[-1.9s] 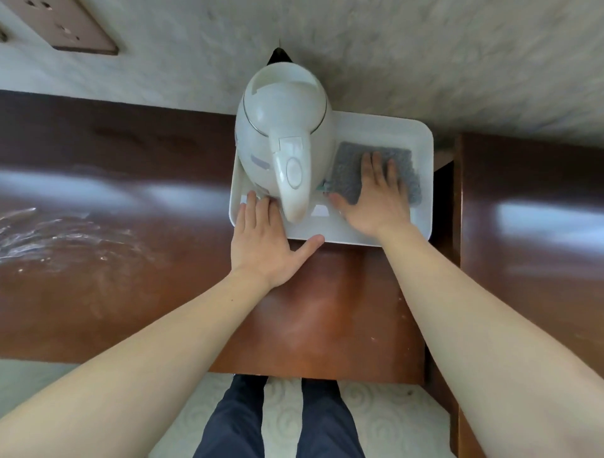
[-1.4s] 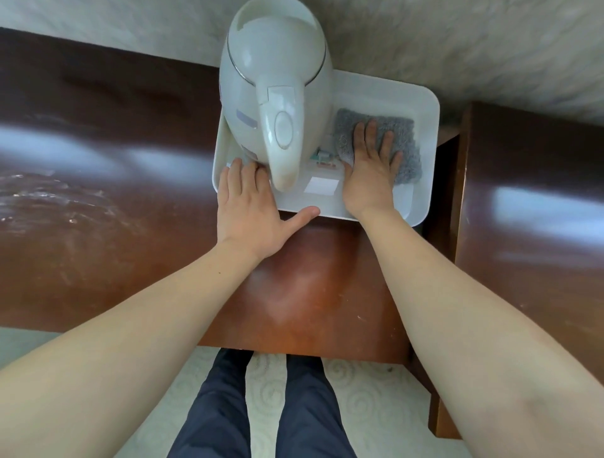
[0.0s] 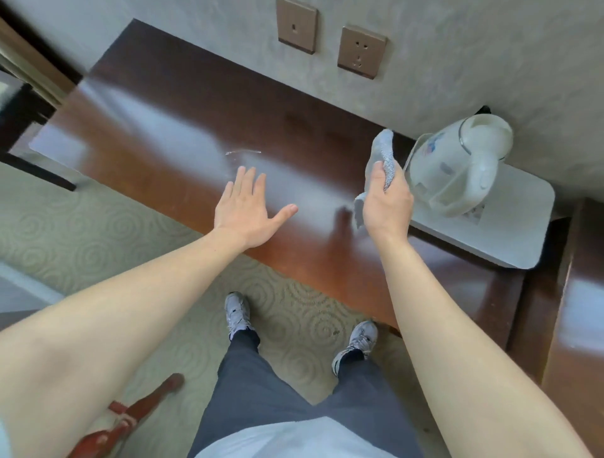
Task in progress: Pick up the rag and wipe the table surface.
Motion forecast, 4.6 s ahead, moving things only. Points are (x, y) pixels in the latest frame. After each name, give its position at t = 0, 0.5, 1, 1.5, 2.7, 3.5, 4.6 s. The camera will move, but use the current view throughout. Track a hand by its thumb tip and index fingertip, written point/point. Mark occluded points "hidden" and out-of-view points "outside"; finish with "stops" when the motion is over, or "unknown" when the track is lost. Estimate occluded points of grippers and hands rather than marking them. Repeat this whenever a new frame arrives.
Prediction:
gray cleaning rag: (378, 170) (313, 186) (311, 141) (278, 153) (266, 110) (220, 171) (251, 112)
left hand: (293, 206)/(257, 173) (214, 159)/(202, 132) (203, 134)/(202, 114) (201, 131)/(200, 109) (204, 135)/(204, 110) stops
right hand: (381, 165)/(380, 157) (318, 178)/(325, 177) (309, 136)/(333, 128) (262, 136)/(285, 128) (244, 110)/(258, 91) (197, 181)/(216, 157) (238, 115)/(245, 94)

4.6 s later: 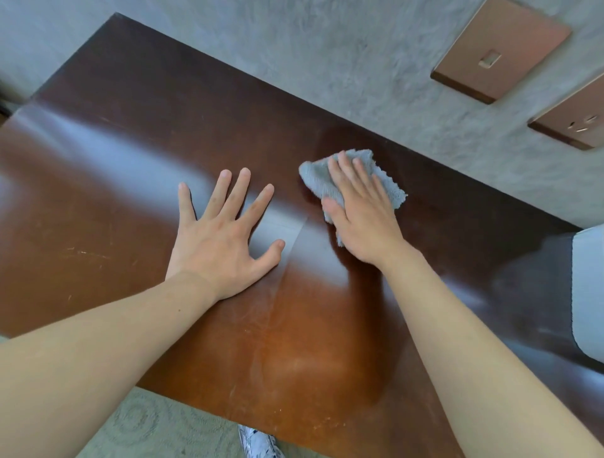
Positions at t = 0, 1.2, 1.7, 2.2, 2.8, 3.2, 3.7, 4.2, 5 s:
gray cleaning rag: (351, 189) (372, 177) (324, 275) (295, 367) (267, 300) (278, 256) (359, 355) (463, 228) (440, 344)
left hand: (280, 236)/(266, 183) (276, 236)/(252, 178) (262, 229)/(249, 183) (191, 307)/(183, 253) (195, 304)/(186, 247) (195, 303)/(183, 248) (211, 306)/(193, 249) (376, 269)/(366, 217) (363, 268)/(348, 219)
right hand: (329, 195)/(334, 158) (344, 176)/(364, 148) (283, 287)/(308, 243) (244, 375)/(283, 320) (219, 321)/(248, 268) (239, 275)/(259, 228) (314, 372)/(338, 320) (432, 226)/(450, 201) (405, 371)/(411, 321)

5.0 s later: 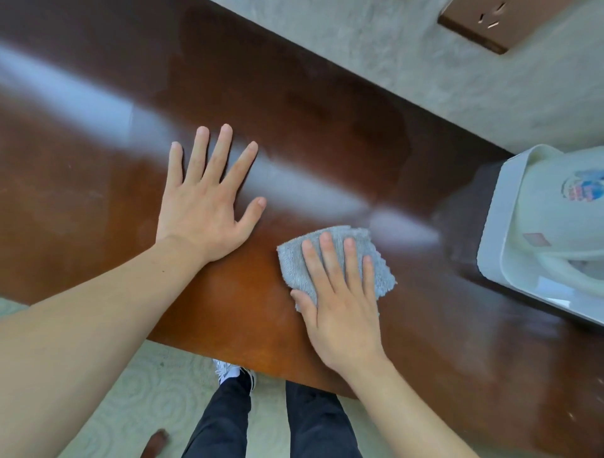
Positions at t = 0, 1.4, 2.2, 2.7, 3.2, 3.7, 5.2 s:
gray cleaning rag: (335, 266) (353, 250) (450, 154) (376, 333) (415, 160) (368, 151) (406, 244)
right hand: (298, 290)/(311, 245) (313, 253)/(345, 221) (421, 141)/(447, 123) (340, 333)/(367, 300) (385, 142)/(414, 124) (335, 151)/(364, 121) (375, 238)/(409, 216)

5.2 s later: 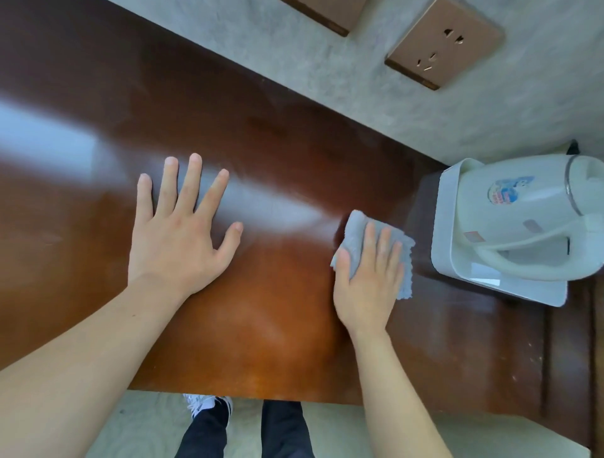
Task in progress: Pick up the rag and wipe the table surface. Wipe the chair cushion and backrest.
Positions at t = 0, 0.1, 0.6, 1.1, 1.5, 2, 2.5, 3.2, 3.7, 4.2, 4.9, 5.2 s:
gray cleaning rag: (376, 253) (397, 214) (311, 201) (273, 364) (270, 391) outside hidden hidden outside outside outside outside
left hand: (235, 220)/(217, 172) (236, 220)/(218, 170) (238, 219)/(219, 171) (233, 271)/(221, 216) (240, 433)/(227, 351) outside unknown
right hand: (349, 251)/(374, 228) (374, 204)/(400, 190) (277, 212)/(295, 176) (245, 383)/(248, 335) (279, 396)/(243, 365) unknown

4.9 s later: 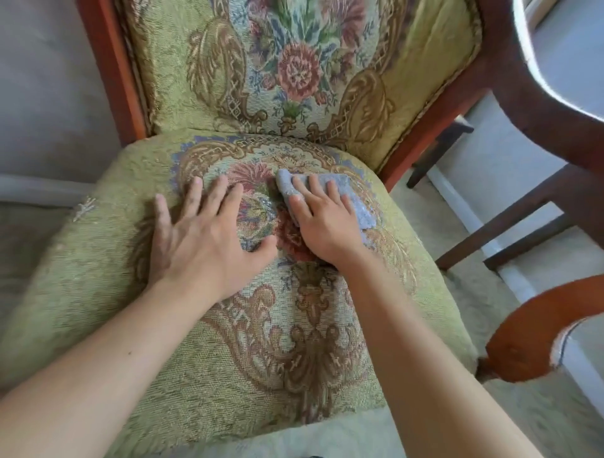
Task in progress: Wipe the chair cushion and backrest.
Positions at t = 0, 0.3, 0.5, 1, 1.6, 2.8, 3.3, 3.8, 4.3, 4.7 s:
gray cleaning rag: (326, 196) (294, 203) (317, 198) (393, 224) (304, 201) (299, 196) (421, 185) (345, 196) (364, 213) (365, 200)
left hand: (277, 229)/(237, 173) (275, 238)/(231, 169) (282, 236)/(236, 170) stops
right hand: (294, 195)/(294, 176) (267, 216)/(253, 192) (334, 179)/(307, 209) (363, 199)/(366, 203) (277, 213)/(271, 189) (275, 203)/(262, 186) (475, 165)/(435, 162) (318, 189)/(317, 176) (393, 182)/(354, 193) (335, 189)/(330, 197)

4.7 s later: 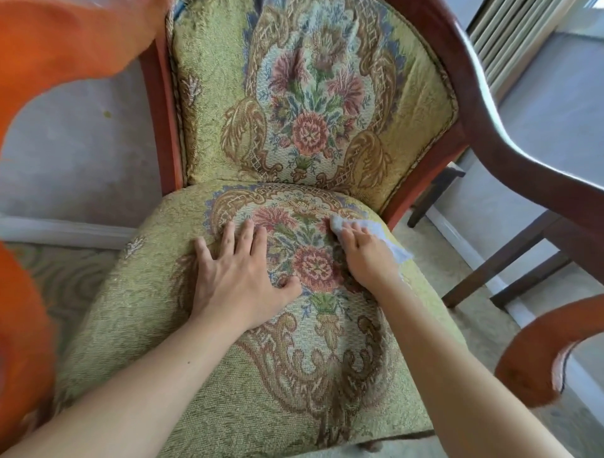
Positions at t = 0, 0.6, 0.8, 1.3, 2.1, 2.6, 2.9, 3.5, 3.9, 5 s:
gray cleaning rag: (371, 238) (345, 263) (370, 212) (362, 198) outside outside outside (413, 6) (397, 4) (407, 12)
left hand: (299, 272)/(260, 219) (300, 265)/(263, 218) (297, 249)/(273, 203) (347, 156)/(323, 126) outside (345, 23)/outside (334, 40)/(296, 5) (340, 25)/outside (339, 29)/outside (333, 37)/outside
right hand: (344, 228)/(339, 235) (353, 237)/(370, 274) (400, 179)/(400, 215) (374, 192)/(364, 218) outside outside outside outside/(430, 15) outside/(384, 9) (388, 1)/(385, 19)

